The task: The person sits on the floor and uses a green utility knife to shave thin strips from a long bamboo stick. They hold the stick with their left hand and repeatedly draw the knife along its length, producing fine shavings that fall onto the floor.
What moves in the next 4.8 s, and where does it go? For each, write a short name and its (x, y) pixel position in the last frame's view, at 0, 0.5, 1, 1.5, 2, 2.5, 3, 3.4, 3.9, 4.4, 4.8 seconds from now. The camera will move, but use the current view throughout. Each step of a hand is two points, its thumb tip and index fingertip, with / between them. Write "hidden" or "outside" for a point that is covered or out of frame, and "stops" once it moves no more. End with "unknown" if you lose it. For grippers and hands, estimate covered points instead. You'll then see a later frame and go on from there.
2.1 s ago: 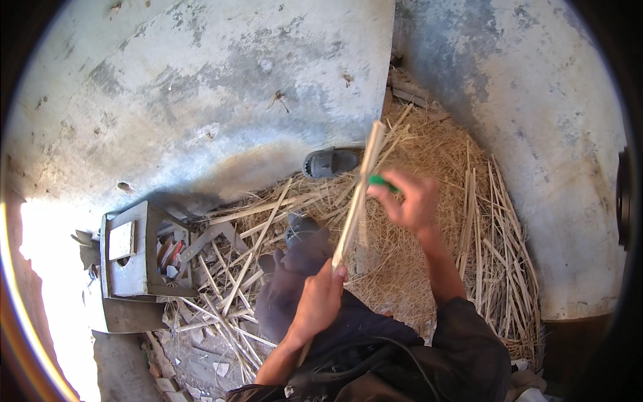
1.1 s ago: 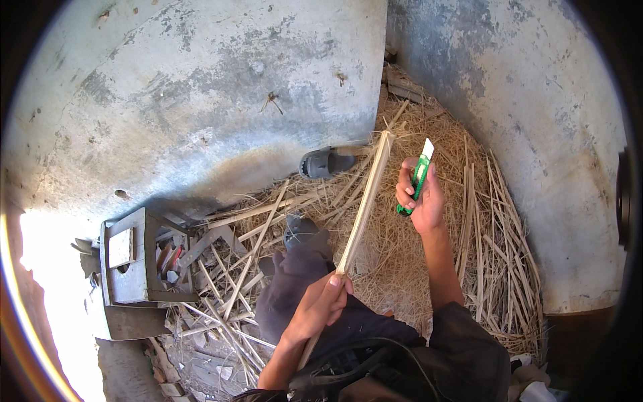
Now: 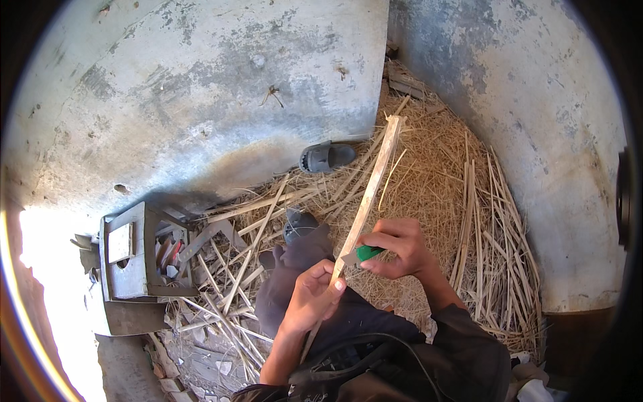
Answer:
green utility knife: (368, 252) (363, 257) (362, 250) (381, 217) (389, 203) (398, 207) (385, 223) (390, 205) (401, 176) (443, 122) (417, 165)
left hand: (343, 278)/(342, 279) (343, 275)/(341, 274) (341, 270)/(342, 271) (342, 271)/(342, 273) (339, 269)/(341, 279) (343, 272)/(344, 280) (343, 272)/(344, 279) (346, 273)/(345, 280) (345, 273)/(344, 280) (351, 280)/(349, 284) (332, 265)/(348, 282)
right hand: (360, 263)/(359, 243) (358, 265)/(356, 244) (357, 259)/(357, 236) (373, 224)/(374, 201) (384, 209)/(379, 186) (392, 215)/(382, 195) (383, 230)/(374, 207) (385, 213)/(381, 188) (394, 182)/(392, 158) (434, 121)/(430, 112) (411, 169)/(406, 158)

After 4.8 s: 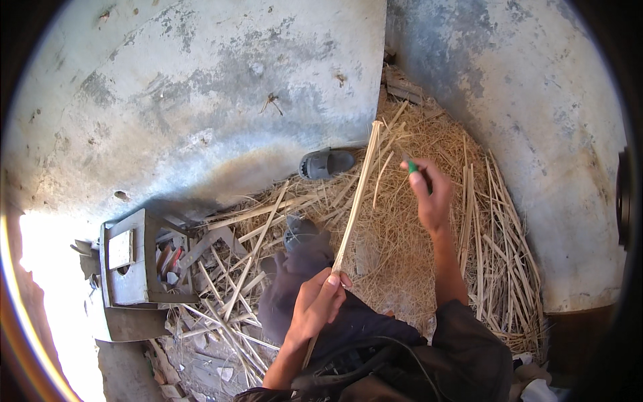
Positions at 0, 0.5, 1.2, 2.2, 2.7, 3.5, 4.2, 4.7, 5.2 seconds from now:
green utility knife: (415, 171) (357, 258) (351, 254) (352, 248) (438, 165) (363, 241) (370, 216) (404, 159) (399, 183)
left hand: (332, 271)/(348, 288) (328, 273)/(347, 282) (329, 269)/(336, 282) (328, 267)/(336, 268) (332, 276)/(337, 284) (332, 274)/(337, 290) stops
right hand: (409, 175)/(404, 164) (355, 266)/(352, 250) (349, 261)/(349, 246) (351, 253)/(351, 236) (422, 170)/(423, 162) (362, 249)/(358, 232) (365, 222)/(366, 205) (393, 164)/(394, 152) (389, 186)/(386, 173)

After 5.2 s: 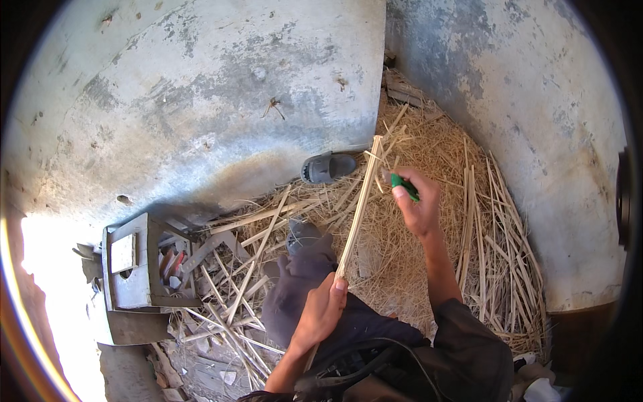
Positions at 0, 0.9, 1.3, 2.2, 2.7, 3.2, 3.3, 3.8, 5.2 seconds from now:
green utility knife: (402, 185) (362, 257) (357, 259) (359, 248) (360, 243) (365, 220) (364, 218) (386, 174) (407, 198)
right hand: (392, 188)/(389, 176) (356, 264)/(358, 250) (355, 266)/(356, 250) (355, 256)/(360, 239) (358, 247)/(361, 231) (359, 228)/(365, 211) (359, 227)/(365, 210) (378, 178)/(380, 164) (412, 180)/(395, 180)

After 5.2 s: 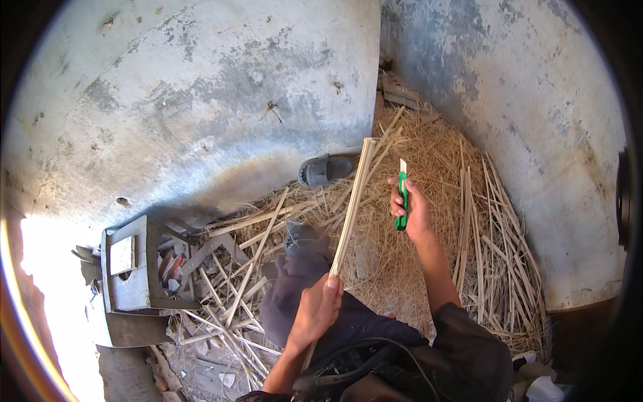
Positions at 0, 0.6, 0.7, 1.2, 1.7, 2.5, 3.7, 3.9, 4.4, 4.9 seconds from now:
green utility knife: (402, 198) (386, 220) (381, 236) (353, 267) (350, 264) (392, 193) (390, 183) (377, 225) (354, 267) (354, 261)
left hand: (330, 276)/(338, 299) (324, 270)/(341, 288) (322, 270)/(339, 289) (313, 269)/(331, 289) (314, 267)/(330, 289) (328, 276)/(338, 301) (327, 276)/(337, 301) (325, 275)/(336, 299) (324, 272)/(334, 295) (322, 269)/(331, 294)
right hand: (407, 180)/(389, 180) (387, 228)/(376, 212) (379, 243)/(370, 226) (350, 273)/(346, 258) (348, 268)/(343, 252) (383, 195)/(384, 182) (392, 177)/(374, 184) (371, 231)/(367, 221) (352, 272)/(351, 259) (351, 267)/(353, 253)

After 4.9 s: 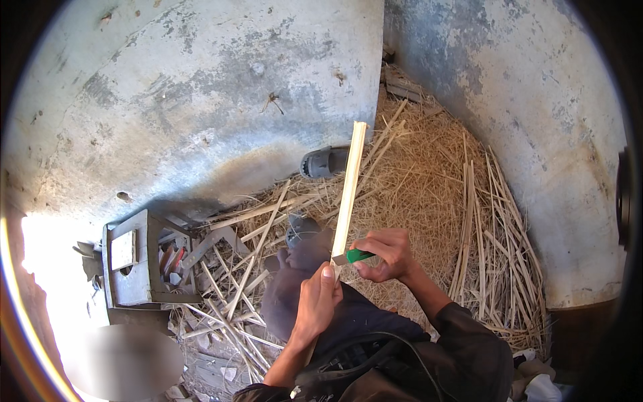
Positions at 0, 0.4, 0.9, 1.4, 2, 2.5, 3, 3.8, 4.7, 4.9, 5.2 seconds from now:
green utility knife: (357, 255) (359, 245) (390, 181) (388, 160) (373, 240) (360, 260) (358, 255) (393, 174) (389, 179) (390, 181) (391, 161)
right hand: (354, 261)/(356, 248) (356, 251)/(357, 236) (380, 187)/(380, 175) (391, 152)/(375, 162) (364, 249)/(364, 235) (354, 270)/(356, 252) (351, 263)/(356, 246) (383, 178)/(383, 166) (386, 184)/(376, 174) (383, 184)/(377, 173) (384, 157)/(378, 153)

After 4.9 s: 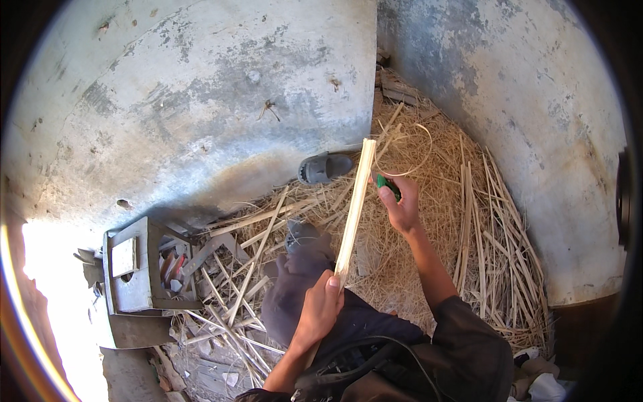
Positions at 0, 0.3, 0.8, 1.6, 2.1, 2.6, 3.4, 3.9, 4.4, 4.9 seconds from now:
long bamboo stick: (345, 259) (340, 259) (345, 259) (342, 259) (339, 257) (339, 257) (338, 257) (344, 258) (334, 250) (339, 248)
green utility knife: (386, 185) (386, 165) (390, 180) (359, 265) (356, 259) (366, 226) (379, 155) (391, 169) (388, 195) (380, 193)
left hand: (331, 276)/(339, 294) (330, 274)/(337, 292) (333, 274)/(338, 292) (334, 274)/(339, 285) (331, 272)/(336, 289) (331, 273)/(334, 290) (330, 274)/(335, 290) (346, 287)/(338, 280) (344, 271)/(327, 261) (341, 267)/(345, 269)
right hand: (379, 189)/(373, 178) (379, 162)/(373, 157) (393, 160)/(371, 177) (351, 276)/(354, 258) (348, 270)/(352, 249) (358, 232)/(362, 216) (377, 155)/(367, 155) (398, 150)/(372, 166) (358, 199)/(359, 186) (357, 200)/(359, 185)

